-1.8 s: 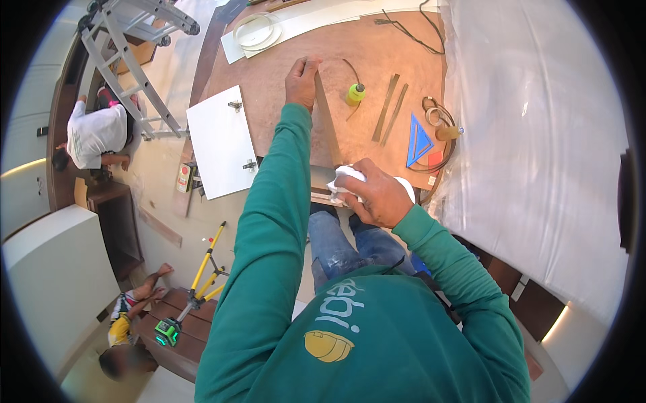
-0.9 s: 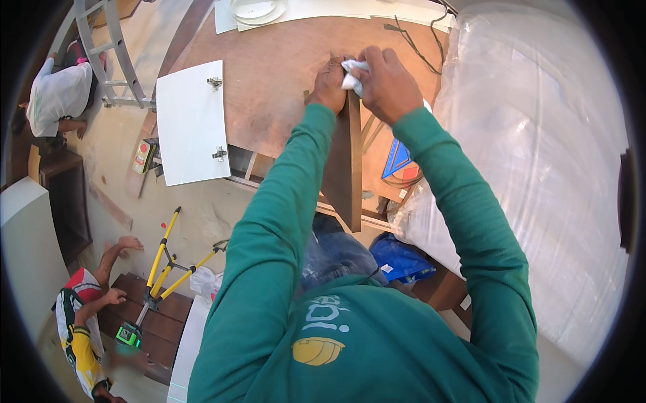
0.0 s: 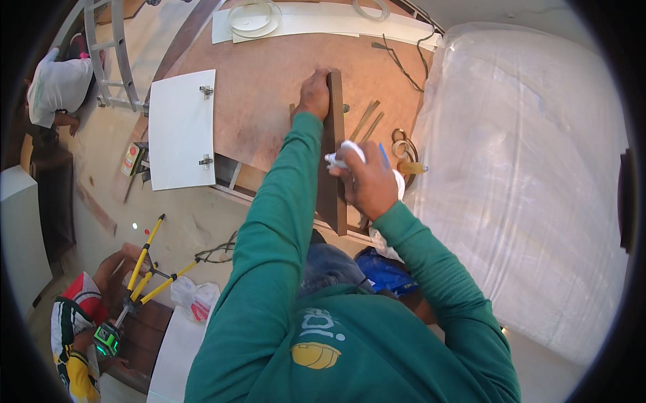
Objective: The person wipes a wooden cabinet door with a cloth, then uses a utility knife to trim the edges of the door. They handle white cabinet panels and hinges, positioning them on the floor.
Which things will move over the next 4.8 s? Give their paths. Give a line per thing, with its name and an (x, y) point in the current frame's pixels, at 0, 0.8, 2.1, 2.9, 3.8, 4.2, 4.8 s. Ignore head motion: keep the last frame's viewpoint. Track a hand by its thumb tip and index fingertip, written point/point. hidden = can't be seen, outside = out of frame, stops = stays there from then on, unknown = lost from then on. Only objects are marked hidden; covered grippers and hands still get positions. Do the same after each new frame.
white cloth: (345, 158) (338, 99) (357, 215) (365, 211) (331, 75) (341, 164) (347, 157)
left hand: (317, 64)/(333, 77) (316, 59)/(334, 75) (353, 81)/(341, 72) (366, 88)/(347, 71) (316, 63)/(335, 72) (307, 60)/(324, 70) (306, 62)/(304, 69)
right hand: (338, 171)/(343, 156) (335, 101)/(342, 92) (350, 230)/(354, 213) (361, 230)/(361, 206) (326, 77)/(328, 66) (338, 177)/(338, 165) (328, 152)/(345, 134)

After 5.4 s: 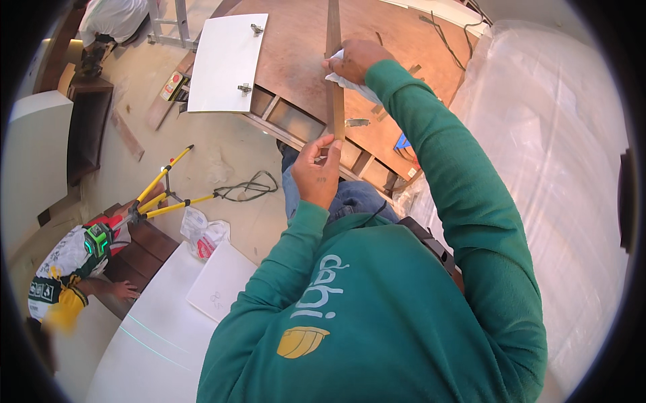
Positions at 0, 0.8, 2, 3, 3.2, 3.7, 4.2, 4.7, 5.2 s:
brown and white wooden cabinet door: (334, 73) (350, 70) (343, 85) (345, 81) (344, 81) (345, 81) (349, 78) (349, 81) (356, 70)
white cloth: (346, 77) (359, 80) (378, 79) (376, 77) (374, 78) (373, 79) (377, 82) (387, 84) (440, 106)
left hand: (338, 144)/(332, 139) (338, 163)/(338, 166) (361, 139)/(357, 140) (361, 140)/(357, 138) (360, 137)/(355, 139) (363, 140)/(354, 138) (290, 184)/(285, 183) (267, 204)/(264, 208) (274, 107)/(271, 109)
right hand: (327, 64)/(347, 62) (344, 64)/(362, 64) (352, 64)/(372, 57) (354, 64)/(373, 58) (352, 65)/(372, 58) (350, 64)/(373, 58) (359, 71)/(377, 62) (364, 73)/(377, 77) (415, 96)/(420, 90)

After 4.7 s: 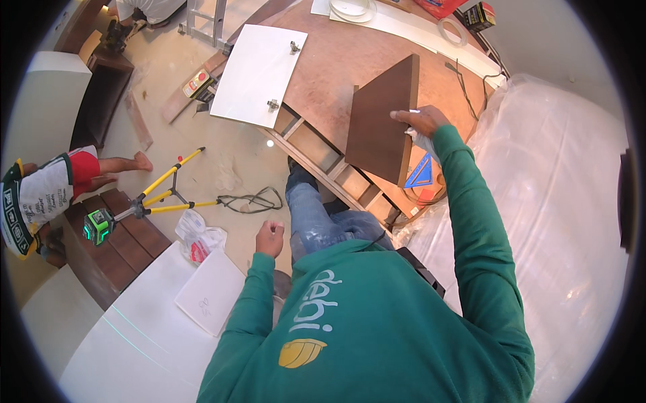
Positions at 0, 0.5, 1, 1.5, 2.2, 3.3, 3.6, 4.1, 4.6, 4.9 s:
brown and white wooden cabinet door: (384, 123) (404, 123) (501, 200) (517, 253) (504, 239) (442, 145) (415, 159) (428, 229) (405, 166) (398, 115)
white cloth: (417, 133) (469, 169) (530, 340) hidden hidden hidden hidden (515, 302) (486, 227) (424, 156)
left hand: (281, 223)/(277, 226) (307, 132)/(302, 133) (386, 43)/(382, 27) (396, 51)/(383, 18) (450, 38)/outside unknown
right hand: (400, 120)/(408, 124) (452, 159)/(454, 151) (540, 326)/(554, 284) (509, 357)/(539, 324) (533, 320)/(545, 283) (503, 228)/(495, 209) (494, 236)/(485, 216) (523, 270)/(514, 252) (493, 188)/(483, 184) (423, 128)/(420, 132)

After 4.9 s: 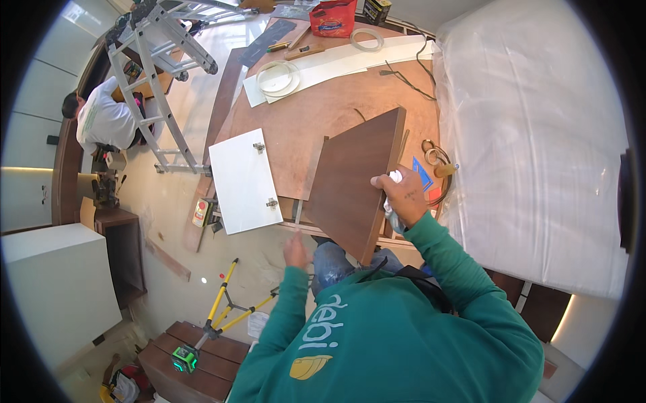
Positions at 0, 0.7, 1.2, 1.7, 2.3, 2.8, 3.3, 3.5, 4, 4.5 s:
brown and white wooden cabinet door: (355, 183) (329, 156) (302, 140) (297, 139) (294, 152) (295, 157) (306, 172) (299, 175) (296, 178) (294, 187)
white cloth: (392, 199) (343, 197) (327, 187) (342, 176) (350, 160) (352, 161) (401, 198) (376, 238) (341, 245) (335, 252)
left hand: (297, 228)/(303, 235) (298, 187)/(309, 189) (285, 199)/(299, 197) (306, 178)/(324, 179) (339, 180)/(358, 180) (344, 183)/(362, 182) (327, 193)/(343, 197) (293, 194)/(306, 193) (299, 207)/(301, 213) (221, 161)/(237, 179)
right hand: (378, 181)/(379, 182) (337, 175)/(340, 168) (283, 176)/(298, 167) (295, 171)/(305, 156) (301, 178)/(306, 168) (303, 178)/(310, 168) (372, 175)/(387, 190) (361, 205)/(358, 225) (334, 218)/(328, 223) (327, 227)/(324, 229)

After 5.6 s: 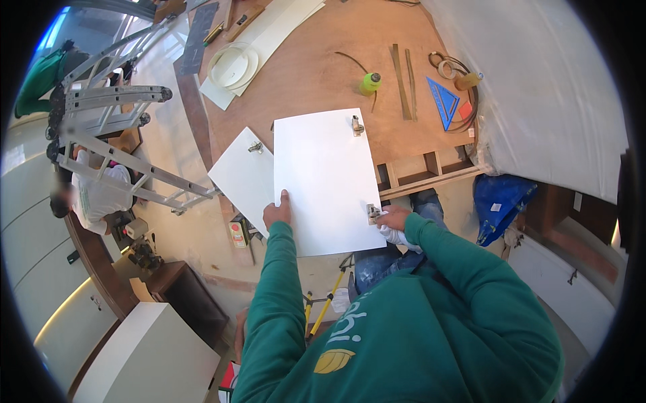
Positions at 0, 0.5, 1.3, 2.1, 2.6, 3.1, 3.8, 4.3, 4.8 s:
brown and white wooden cabinet door: (325, 181) (316, 152) (310, 108) (309, 110) (309, 111) (308, 113) (316, 107) (317, 91) (339, 100)
white cloth: (396, 235) (397, 198) (371, 126) (371, 135) (414, 199) (383, 153) (387, 149) (357, 119) (409, 124)
left hand: (285, 192)/(274, 207) (289, 187)/(296, 203) (285, 135)/(291, 146) (297, 142)/(288, 147) (365, 199)/(353, 193) (307, 156)/(291, 162) (312, 141)/(307, 141) (334, 127)/(328, 117) (416, 173)/(385, 153)
right hand: (375, 222)/(376, 217) (383, 190)/(386, 176) (363, 128)/(367, 118) (365, 130)/(366, 124) (399, 190)/(406, 185) (371, 145)/(379, 130) (370, 140)/(376, 128) (324, 107)/(341, 101) (372, 116)/(378, 112)

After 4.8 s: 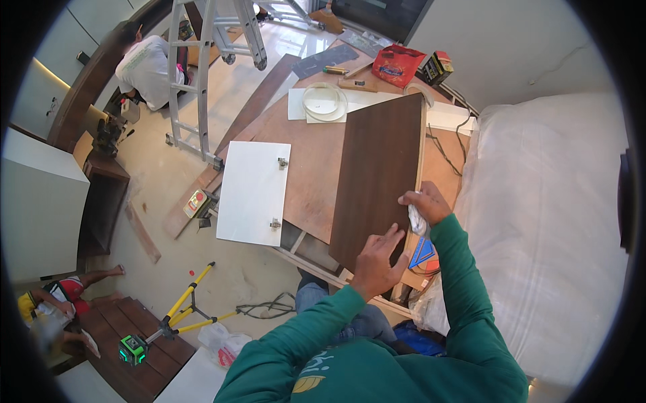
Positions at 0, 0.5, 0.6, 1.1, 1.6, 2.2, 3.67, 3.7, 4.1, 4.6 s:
brown and white wooden cabinet door: (378, 181) (410, 220) (425, 237) (422, 297) (429, 321) (450, 269) (361, 237) (356, 227) (353, 149) (351, 129)
white cloth: (417, 220) (471, 314) (475, 326) (459, 352) (451, 357) (476, 304) (431, 309) (431, 314) (420, 359) (418, 368)
left hand: (401, 250)/(394, 222) (537, 162)/(548, 119) (553, 190)/(562, 152) (545, 287)/(566, 245) (551, 319)/(559, 285) (492, 347)/(525, 300) (346, 249)/(325, 246) (346, 237)/(325, 235) (347, 149)/(335, 142) (347, 125)/(337, 116)
right hand: (403, 198)/(404, 201) (462, 298)/(455, 282) (467, 313)/(461, 296) (452, 344)/(449, 328) (442, 350)/(440, 330) (490, 293)/(479, 280) (429, 291)/(435, 297) (430, 296)/(436, 302) (424, 337)/(423, 344) (424, 348)/(429, 350)

